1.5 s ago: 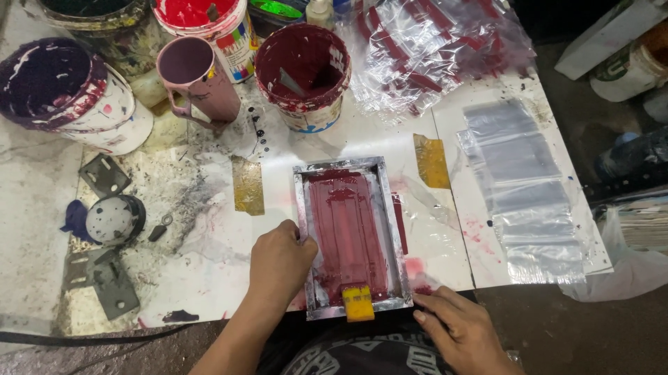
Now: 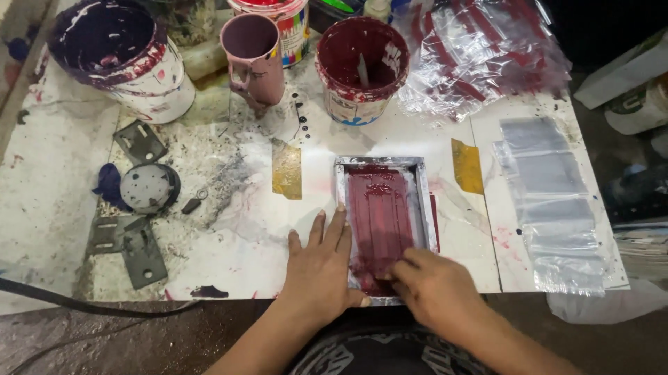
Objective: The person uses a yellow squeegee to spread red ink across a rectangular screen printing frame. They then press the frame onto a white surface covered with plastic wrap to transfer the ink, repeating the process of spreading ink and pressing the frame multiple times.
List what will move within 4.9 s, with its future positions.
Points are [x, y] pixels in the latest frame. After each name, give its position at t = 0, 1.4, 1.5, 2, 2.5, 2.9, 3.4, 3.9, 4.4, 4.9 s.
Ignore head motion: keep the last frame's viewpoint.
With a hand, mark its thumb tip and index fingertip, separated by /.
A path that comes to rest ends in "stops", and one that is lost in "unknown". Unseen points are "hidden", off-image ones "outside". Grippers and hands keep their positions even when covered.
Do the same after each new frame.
yellow squeegee: [384, 277] [370, 184] [370, 186] [369, 189] [370, 191] [373, 187] [373, 186] [373, 190] [395, 283] [377, 178]
left hand: [367, 303]/[347, 224] [367, 303]/[347, 219] [367, 304]/[345, 222] [363, 304]/[345, 219] [367, 268]/[342, 214] [358, 254]/[329, 226] [386, 279]/[346, 217] [373, 311]/[348, 219] [372, 312]/[349, 224] [372, 314]/[348, 227]
right hand: [394, 280]/[397, 277] [373, 186]/[384, 188] [374, 188]/[382, 188] [392, 187]/[385, 191] [389, 200]/[382, 195] [387, 189]/[374, 190] [380, 187]/[377, 188] [377, 191]/[381, 190] [397, 282]/[403, 286] [386, 181]/[381, 179]

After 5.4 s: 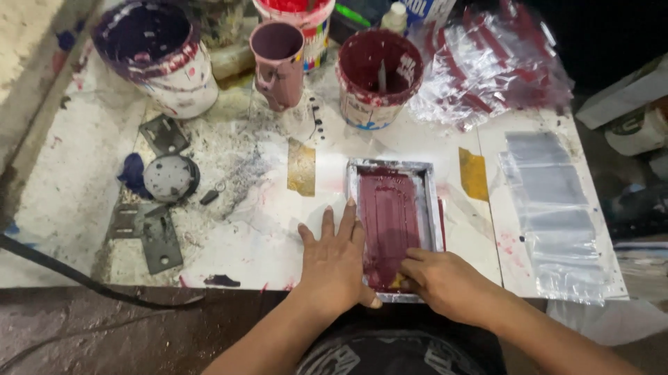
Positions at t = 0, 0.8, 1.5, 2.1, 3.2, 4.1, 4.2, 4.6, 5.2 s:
yellow squeegee: [398, 281] [396, 183] [395, 184] [386, 188] [392, 288] [398, 186] [398, 194] [406, 284] [391, 187]
right hand: [399, 280]/[411, 284] [404, 188]/[403, 181] [407, 185]/[400, 173] [392, 187]/[386, 179] [409, 300]/[403, 297] [412, 188]/[408, 187] [410, 198]/[400, 193] [414, 288]/[416, 284] [397, 190]/[400, 189]

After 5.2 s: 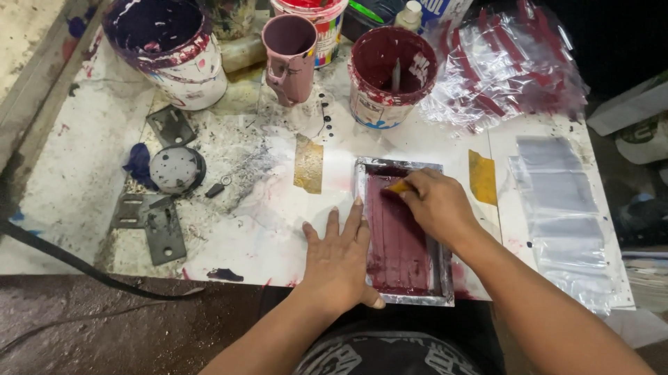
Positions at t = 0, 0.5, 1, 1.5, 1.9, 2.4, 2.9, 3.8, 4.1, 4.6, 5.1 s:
rectangular metal screen printing frame: [403, 230] [402, 232] [401, 230] [400, 234] [402, 233] [397, 233] [396, 234] [333, 219] [333, 230] [340, 230] [342, 230]
yellow squeegee: [398, 189] [396, 183] [397, 291] [404, 297] [404, 297] [404, 297] [398, 300] [336, 290] [334, 300] [338, 297] [340, 295]
left hand: [383, 308]/[364, 223] [382, 309]/[364, 224] [381, 308]/[364, 222] [385, 279]/[362, 219] [363, 229]/[343, 225] [365, 231]/[348, 234] [360, 231]/[348, 239] [291, 219]/[284, 231] [291, 229]/[284, 241] [298, 231]/[287, 243] [300, 229]/[287, 244]
right hand: [404, 192]/[407, 191] [408, 183]/[400, 180] [407, 302]/[405, 297] [435, 307]/[438, 275] [494, 248]/[495, 253] [490, 245]/[498, 255] [488, 246]/[499, 256] [494, 245]/[500, 256] [501, 254]/[501, 253] [407, 323]/[401, 299] [402, 323]/[396, 298]

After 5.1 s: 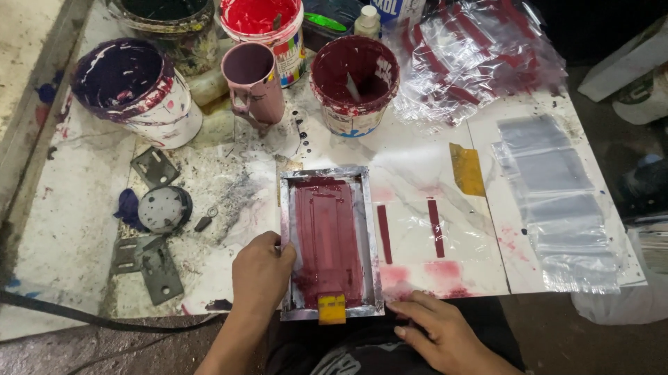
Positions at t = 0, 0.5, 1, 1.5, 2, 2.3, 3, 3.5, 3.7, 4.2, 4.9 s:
left hand: [287, 247]/[276, 264] [287, 247]/[278, 265] [290, 248]/[282, 261] [291, 246]/[284, 258] [292, 246]/[282, 261] [293, 245]/[283, 262] [293, 245]/[284, 263] [294, 245]/[284, 261] [296, 246]/[287, 250] [297, 245]/[286, 258] [310, 283]/[289, 242]
right hand: [398, 328]/[389, 303] [398, 329]/[388, 305] [398, 327]/[389, 307] [400, 326]/[390, 305] [399, 324]/[391, 304] [399, 324]/[390, 301] [400, 321]/[390, 303] [399, 322]/[390, 304] [399, 321]/[389, 304] [399, 321]/[391, 304] [322, 305]/[333, 304]

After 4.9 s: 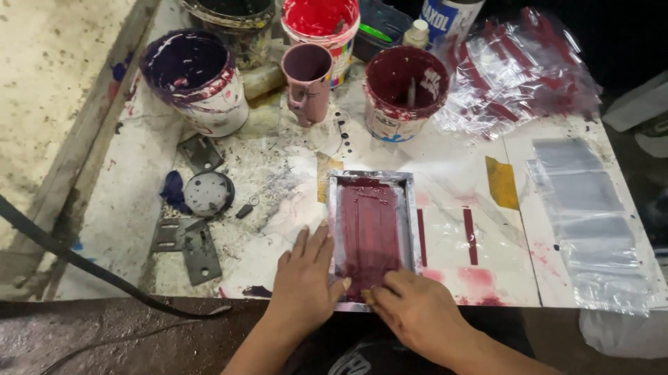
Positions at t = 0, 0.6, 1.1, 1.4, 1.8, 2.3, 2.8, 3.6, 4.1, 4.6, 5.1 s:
yellow squeegee: [369, 297] [353, 193] [358, 267] [374, 269] [371, 182] [370, 259] [383, 216] [371, 190] [370, 193] [376, 194] [360, 180]
left hand: [351, 277]/[330, 236] [354, 311]/[334, 240] stops
right hand: [367, 298]/[377, 299] [355, 193]/[354, 190] [375, 273]/[373, 272] [374, 268]/[382, 268] [373, 181]/[375, 182] [388, 273]/[379, 259] [386, 216]/[389, 220] [372, 190]/[368, 182] [366, 190]/[362, 178] [376, 194]/[384, 194] [365, 178]/[364, 178]

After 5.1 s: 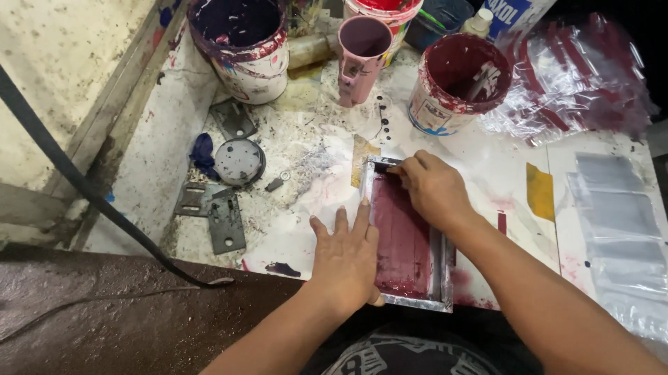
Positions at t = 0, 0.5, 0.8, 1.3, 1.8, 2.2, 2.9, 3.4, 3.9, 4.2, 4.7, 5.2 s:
yellow squeegee: [395, 172] [383, 181] [409, 222] [405, 217] [405, 196] [407, 288] [396, 252] [410, 232] [412, 175] [415, 174] [411, 183] [410, 174]
right hand: [405, 171]/[403, 171] [388, 183]/[389, 178] [412, 221]/[406, 218] [413, 221]/[410, 219] [412, 200]/[417, 201] [409, 288]/[406, 285] [402, 264]/[404, 256] [415, 234]/[406, 237] [420, 178]/[422, 175] [422, 180]/[427, 178] [418, 189]/[417, 186] [413, 177]/[416, 171]

